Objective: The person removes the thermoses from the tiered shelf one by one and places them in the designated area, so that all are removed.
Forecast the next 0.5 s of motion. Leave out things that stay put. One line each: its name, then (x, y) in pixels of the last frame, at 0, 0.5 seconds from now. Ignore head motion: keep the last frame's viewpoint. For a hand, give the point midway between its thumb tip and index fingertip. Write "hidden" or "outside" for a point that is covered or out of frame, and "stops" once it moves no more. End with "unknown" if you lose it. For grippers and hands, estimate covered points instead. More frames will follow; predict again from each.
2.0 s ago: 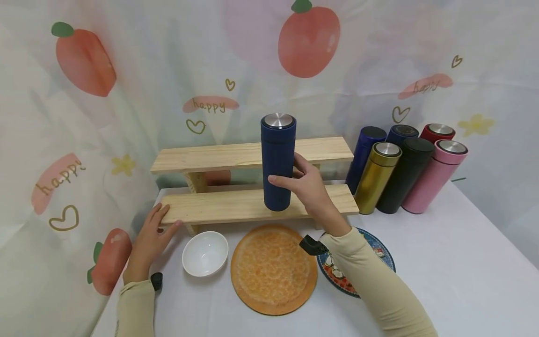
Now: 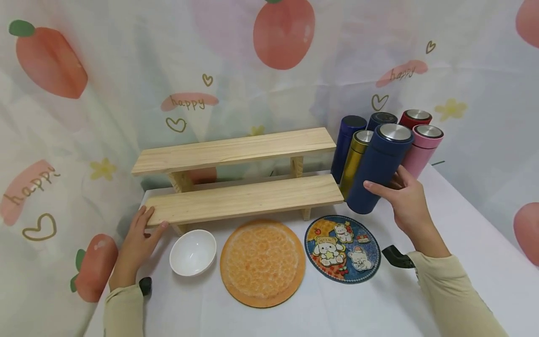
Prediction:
navy blue thermos with silver lid: (378, 169) (376, 181)
right hand: (380, 167) (381, 178)

